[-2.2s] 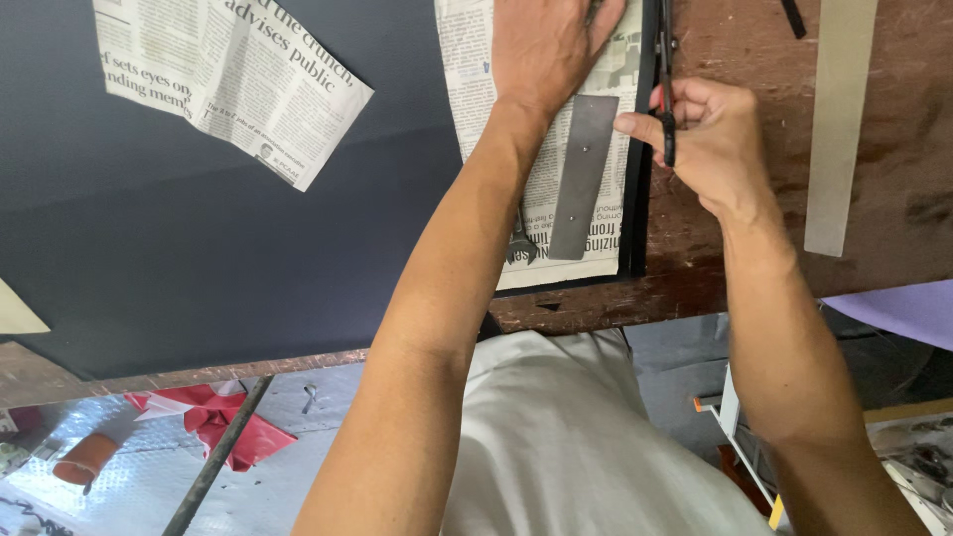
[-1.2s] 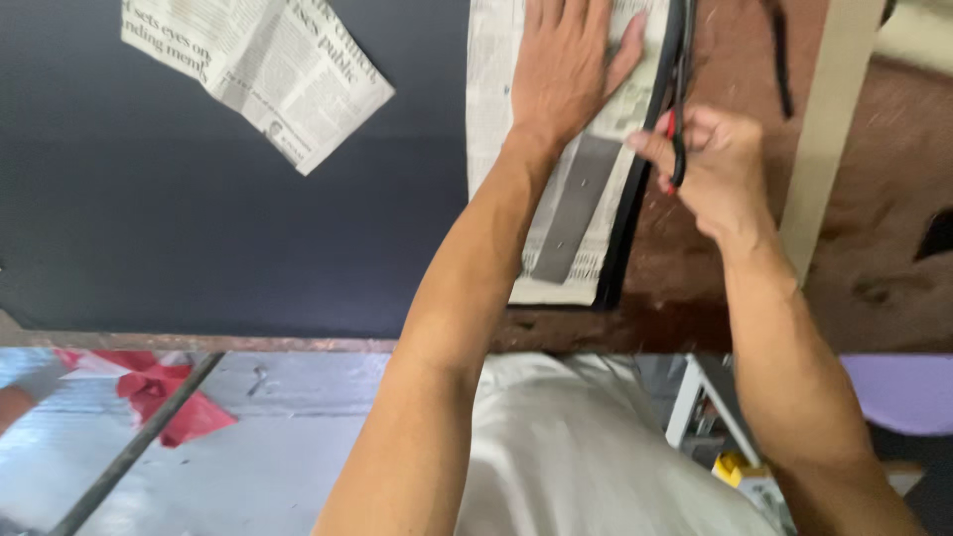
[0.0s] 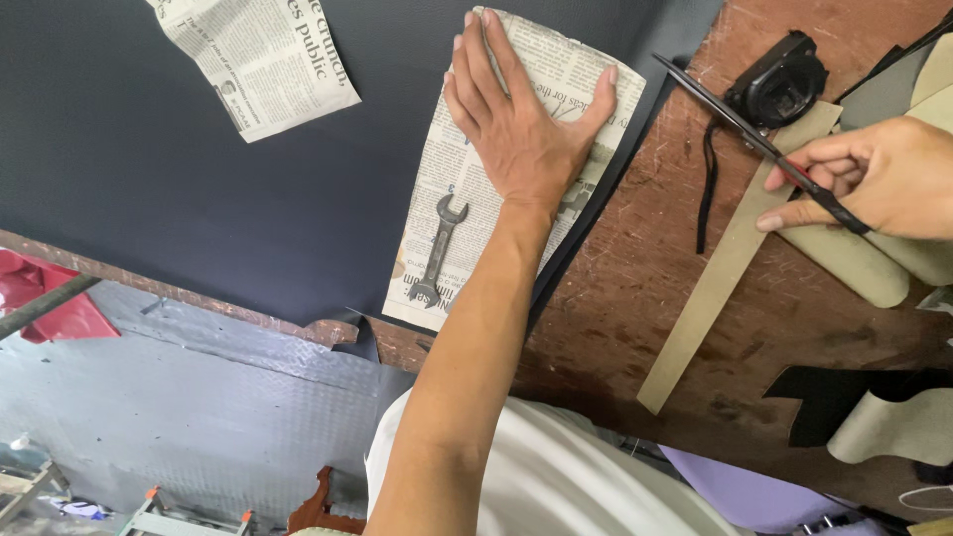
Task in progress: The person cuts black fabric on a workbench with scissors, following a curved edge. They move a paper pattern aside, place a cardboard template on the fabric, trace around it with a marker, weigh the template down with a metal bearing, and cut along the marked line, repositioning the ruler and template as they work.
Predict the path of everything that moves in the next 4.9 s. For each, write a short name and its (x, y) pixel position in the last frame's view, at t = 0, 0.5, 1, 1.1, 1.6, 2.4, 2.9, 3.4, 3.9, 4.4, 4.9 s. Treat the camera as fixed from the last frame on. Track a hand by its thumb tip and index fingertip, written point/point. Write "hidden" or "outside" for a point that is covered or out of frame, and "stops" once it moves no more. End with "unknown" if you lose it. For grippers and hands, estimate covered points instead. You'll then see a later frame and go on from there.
red and black scissors: (765, 146) (763, 142) (756, 129) (752, 124) (753, 103) (723, 62) (706, 37) (698, 15) (681, 14) (863, 81) (843, 60)
thin black and beige fabric offcut: (581, 231) (581, 231) (581, 231) (581, 231) (581, 231) (581, 231) (581, 231) (581, 231) (581, 231) (581, 231) (629, 147)
left hand: (611, 75)/(488, 19) (613, 71)/(489, 19) (625, 77)/(492, 22) (628, 77)/(492, 21) (640, 78)/(500, 21) (650, 77)/(509, 18) (660, 81)/(516, 19) (662, 77)/(520, 19) (656, 75)/(520, 17) (641, 130)/(596, 81) (647, 169)/(631, 164)
right hand: (769, 228)/(779, 195) (769, 226)/(786, 197) (768, 214)/(786, 180) (764, 209)/(786, 179) (767, 186)/(783, 150) (743, 145)/(762, 106) (728, 110)/(740, 69) (716, 95)/(726, 55) (687, 87)/(703, 51) (875, 153)/(878, 129) (853, 142)/(841, 100)

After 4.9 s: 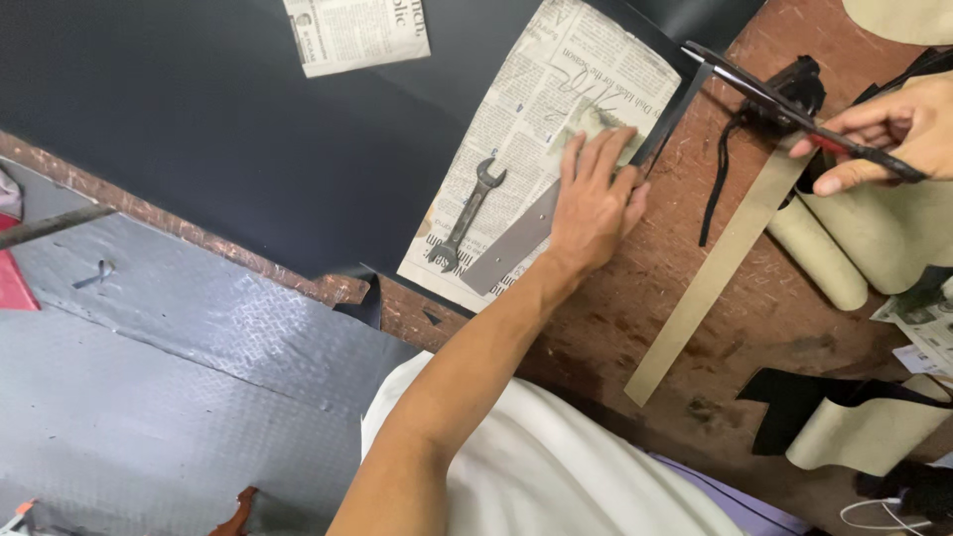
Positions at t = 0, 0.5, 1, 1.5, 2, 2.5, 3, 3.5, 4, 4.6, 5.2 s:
red and black scissors: (807, 124) (780, 182) (512, 365) (492, 396) (391, 314) (390, 312) (394, 297) (401, 280) (414, 265) (432, 243) (448, 217)
thin black and beige fabric offcut: (658, 137) (566, 305) (546, 341) stops
left hand: (644, 188)/(630, 182) (615, 398)/(617, 387) (414, 275)/(417, 262) (397, 315)/(415, 308) (379, 240)/(374, 233) (379, 240)/(372, 235) (375, 238)/(367, 236) (373, 240)/(366, 237) (375, 246)/(367, 244) (375, 253)/(369, 251) (375, 259)/(369, 256)
right hand: (812, 192)/(802, 158) (766, 277)/(772, 253) (500, 394)/(507, 376) (459, 406)/(484, 396) (350, 344)/(369, 336) (347, 336)/(367, 333) (351, 316)/(370, 318) (361, 300)/(376, 301) (371, 285)/(386, 284) (387, 268)/(403, 267) (407, 241)/(422, 244)

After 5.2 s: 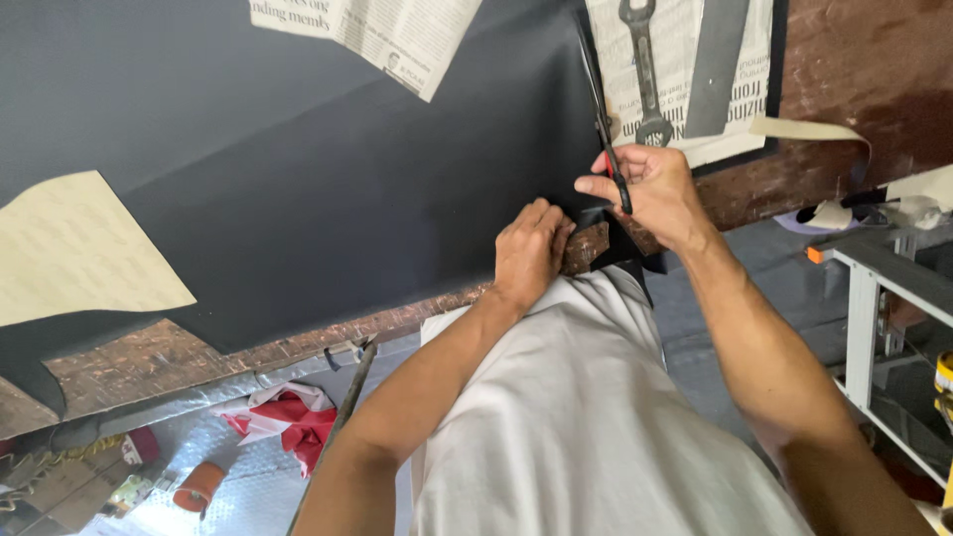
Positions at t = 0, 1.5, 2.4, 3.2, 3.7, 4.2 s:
red and black scissors: (605, 127) (578, 20) (632, 20) (843, 34) outside outside
metal open-ended wrench: (646, 74) (646, 74) (646, 74) (646, 74) (630, 42) (761, 24)
flat gray metal plate: (716, 65) (716, 65) (716, 65) (716, 65) (697, 10) outside
left hand: (568, 226)/(562, 228) (578, 240)/(568, 244) (558, 202)/(556, 190) (561, 88)/(533, 57) (629, 92)/(614, 55) (711, 132)/(676, 85)
right hand: (582, 185)/(595, 178) (549, 74)/(563, 74) (608, 89)/(624, 65) (792, 125)/(862, 51) (689, 69)/(676, 4) (751, 47)/outside

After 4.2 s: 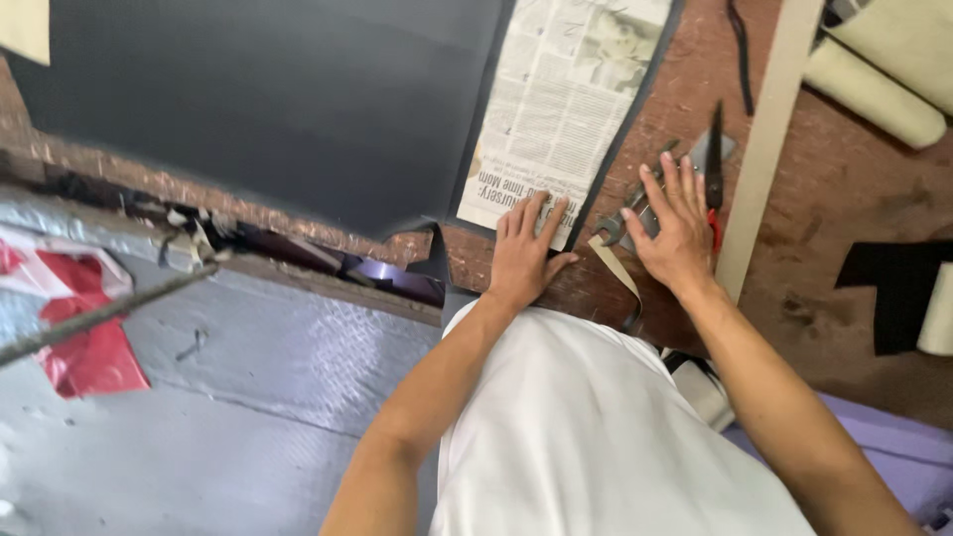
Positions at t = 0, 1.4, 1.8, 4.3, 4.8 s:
metal open-ended wrench: (633, 199) (644, 179) (644, 179) hidden hidden
flat gray metal plate: (697, 161) (661, 197) (661, 197) hidden hidden
long newspaper pattern: (558, 97) (551, 96) (532, 81) hidden hidden
rectangular black fabric panel: (558, 104) (547, 98) (529, 87) hidden hidden
left hand: (571, 252)/(564, 200) (484, 130)/(451, 111) (478, 110)/(462, 98) (390, 244)/(411, 248) (386, 274)/(418, 286)
right hand: (625, 215)/(643, 168) (570, 255)/(580, 234) (573, 249)/(579, 228) unknown

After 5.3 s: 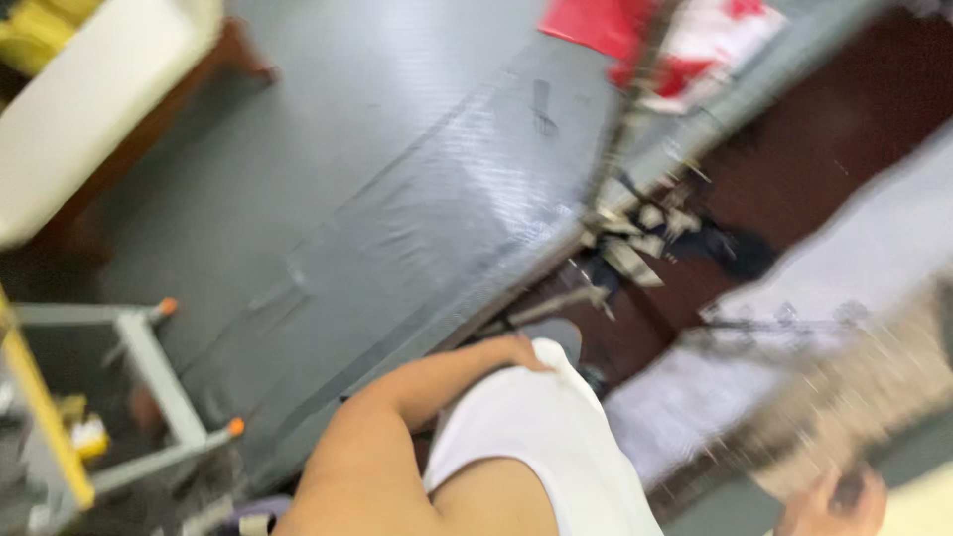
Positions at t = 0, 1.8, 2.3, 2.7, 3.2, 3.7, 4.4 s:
white marking pencil: hidden hidden hidden hidden (596, 429) (419, 467) outside
right hand: (843, 467)/(870, 462) (498, 491)/(503, 506) (448, 362)/(441, 372) (458, 319)/(450, 327) (606, 406)/(609, 436) (431, 479)/(448, 475) outside

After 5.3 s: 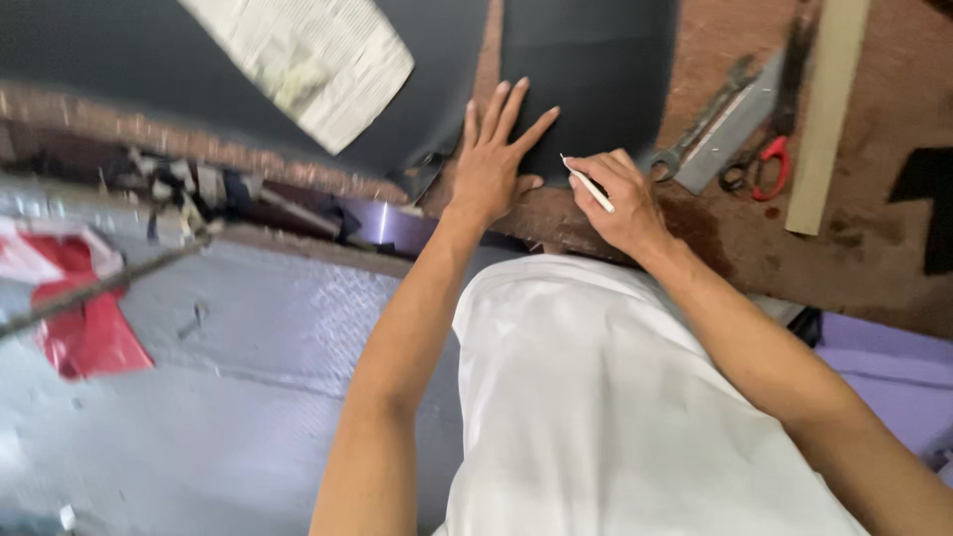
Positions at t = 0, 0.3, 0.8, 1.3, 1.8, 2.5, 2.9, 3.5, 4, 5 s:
long newspaper pattern: (305, 57) (305, 57) (305, 57) (305, 57) (305, 57) (260, 49) outside hidden hidden hidden
rectangular black fabric panel: (585, 82) (585, 82) (585, 82) (585, 82) (585, 82) (585, 82) (585, 82) (502, 63) (536, 47) (548, 104)
white marking pencil: (588, 185) (597, 189) (618, 185) (638, 172) (742, 147) (652, 154) (648, 48) (656, 92) (663, 124) (646, 168)
left hand: (539, 189)/(556, 107) (545, 182)/(566, 98) (542, 183)/(563, 98) (542, 183)/(563, 97) (513, 117)/(507, 65) (246, 65)/(218, 58) (603, 139)/(600, 95) (438, 119)/(418, 100) (491, 123)/(467, 70) (574, 171)/(567, 74)
right hand: (576, 181)/(571, 162) (587, 176)/(579, 160) (604, 171)/(596, 160) (624, 158)/(617, 150) (722, 136)/(720, 121) (632, 145)/(624, 120) (617, 28)/(631, 9) unknown

